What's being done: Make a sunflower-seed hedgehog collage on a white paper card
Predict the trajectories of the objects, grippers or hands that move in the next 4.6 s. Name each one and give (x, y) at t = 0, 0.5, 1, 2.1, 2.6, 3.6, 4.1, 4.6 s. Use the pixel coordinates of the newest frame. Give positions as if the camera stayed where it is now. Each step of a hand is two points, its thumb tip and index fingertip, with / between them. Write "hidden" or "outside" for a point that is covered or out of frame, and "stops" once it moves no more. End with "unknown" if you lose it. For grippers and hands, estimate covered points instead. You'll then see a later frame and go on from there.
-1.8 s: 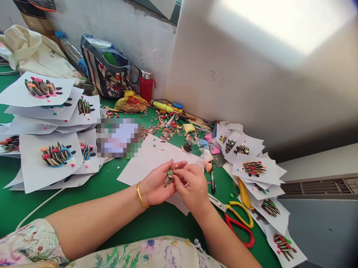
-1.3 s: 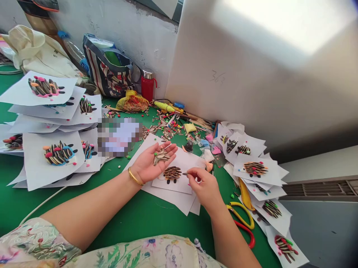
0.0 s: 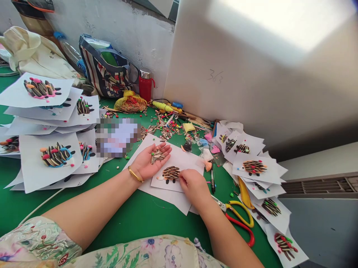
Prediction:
small clear bag of orange clay: (208, 166) (208, 166) (208, 166) (206, 163) (200, 163) (186, 164) (186, 165) (183, 166)
left hand: (157, 146)/(164, 143) (157, 146)/(165, 143) (156, 145)/(163, 143) (168, 138)/(165, 143) (168, 156)/(173, 153) (174, 159)/(174, 161) (178, 166)/(176, 164) (177, 161)/(169, 167)
right hand: (182, 178)/(179, 179) (182, 177)/(179, 179) (185, 174)/(180, 174) (205, 164)/(205, 158) (209, 166)/(205, 158) (182, 168)/(182, 155) (181, 170)/(182, 162) (183, 169)/(183, 164)

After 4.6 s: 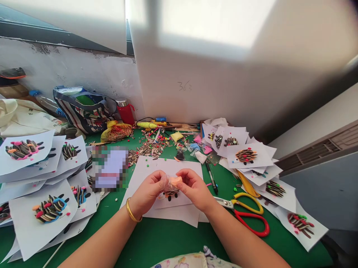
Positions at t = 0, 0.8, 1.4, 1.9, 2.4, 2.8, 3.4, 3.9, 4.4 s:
small clear bag of orange clay: (175, 181) (178, 179) (179, 181) (178, 181) (178, 181) (178, 180) (178, 179) (198, 170) (196, 174)
left hand: (169, 178)/(164, 185) (167, 175)/(166, 184) (166, 175)/(165, 184) (167, 175)/(166, 184) (167, 175)/(166, 184) (170, 177)/(168, 183) (171, 180)/(170, 178) (158, 168)/(155, 179) (159, 168)/(155, 180)
right hand: (176, 184)/(177, 177) (178, 183)/(181, 178) (181, 178)/(178, 172) (177, 192)/(176, 169) (174, 194)/(175, 173) (179, 182)/(178, 178) (176, 184)/(174, 175) (197, 167)/(196, 168) (208, 155)/(203, 152)

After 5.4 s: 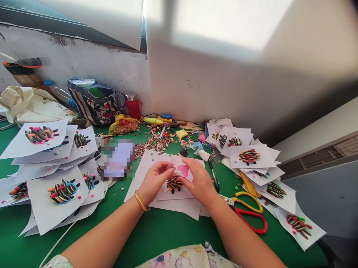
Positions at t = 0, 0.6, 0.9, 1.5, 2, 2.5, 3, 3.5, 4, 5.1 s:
small clear bag of pink clay: (182, 170) (185, 173) (185, 177) (182, 171) (184, 169) (183, 172) (183, 172) (181, 174) (179, 176) (179, 177)
left hand: (175, 169)/(173, 166) (177, 174)/(176, 170) (177, 176)/(170, 172) (169, 174)/(179, 172) (171, 175)/(181, 169) (178, 175)/(181, 170) (178, 176)/(182, 168) (180, 176)/(183, 173) (179, 178)/(183, 175) (177, 177)/(179, 176)
right hand: (180, 177)/(181, 161) (185, 175)/(181, 171) (180, 178)/(180, 179) (184, 172)/(183, 169) (186, 172)/(185, 163) (185, 172)/(183, 170) (184, 173)/(183, 171) (184, 173)/(184, 175) (180, 176)/(183, 174) (182, 175)/(182, 176)

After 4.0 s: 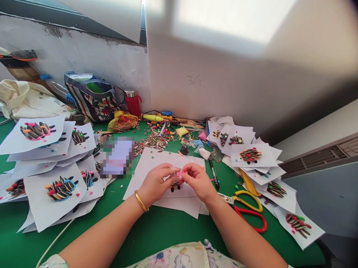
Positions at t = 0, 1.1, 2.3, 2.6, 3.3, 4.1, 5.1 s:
small clear bag of pink clay: (179, 175) (178, 176) (187, 168) (199, 160) (200, 163) stops
left hand: (179, 177)/(182, 173) (177, 176)/(179, 175) (174, 170)/(174, 167) (167, 161)/(172, 161) (175, 170)/(173, 167) (174, 169)/(176, 167) (172, 166)/(174, 165)
right hand: (180, 174)/(183, 173) (181, 174)/(182, 175) (191, 164)/(191, 165) (203, 157)/(201, 157) (187, 173)/(181, 166) (186, 176)/(180, 169) (186, 176)/(179, 170)

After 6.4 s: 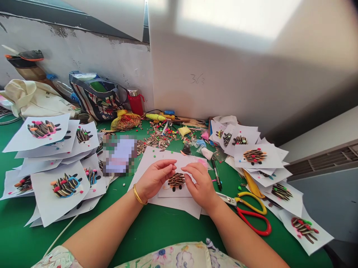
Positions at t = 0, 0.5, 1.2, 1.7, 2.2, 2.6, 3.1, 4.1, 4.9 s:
small clear bag of pink clay: (202, 162) (202, 162) (202, 162) (202, 162) (202, 162) (202, 162) (197, 168) (179, 169) (182, 172)
small pink clay ball: (173, 167) (174, 172) (176, 175) (172, 175) (171, 177) (171, 177) (171, 178) hidden hidden
left hand: (173, 166)/(175, 162) (174, 166)/(176, 167) (179, 172)/(175, 180) (172, 175)/(170, 175) (167, 179)/(168, 181) (167, 179)/(168, 181) (167, 180)/(168, 181) (180, 175)/(182, 176) (175, 170)/(174, 167)
right hand: (187, 175)/(181, 169) (187, 176)/(180, 170) (180, 180)/(176, 175) (180, 176)/(179, 176) (175, 178)/(173, 177) (175, 178)/(172, 178) (193, 167)/(191, 163) (181, 178)/(181, 159) (187, 173)/(185, 168)

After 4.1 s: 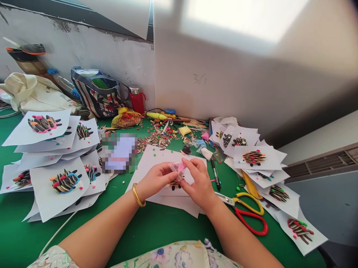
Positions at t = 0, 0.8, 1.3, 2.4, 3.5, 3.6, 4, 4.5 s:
left hand: (180, 173)/(182, 175) (176, 169)/(175, 165) (178, 170)/(182, 170) (178, 174)/(179, 174) (183, 176)/(186, 174) (183, 177)/(186, 177) (179, 174)/(182, 172) (174, 169)/(177, 169)
right hand: (181, 177)/(182, 158) (188, 172)/(185, 167) (185, 173)/(182, 168) (188, 174)/(185, 174) (183, 172)/(185, 168) (183, 173)/(185, 169) (183, 172)/(183, 170) (187, 168)/(186, 166)

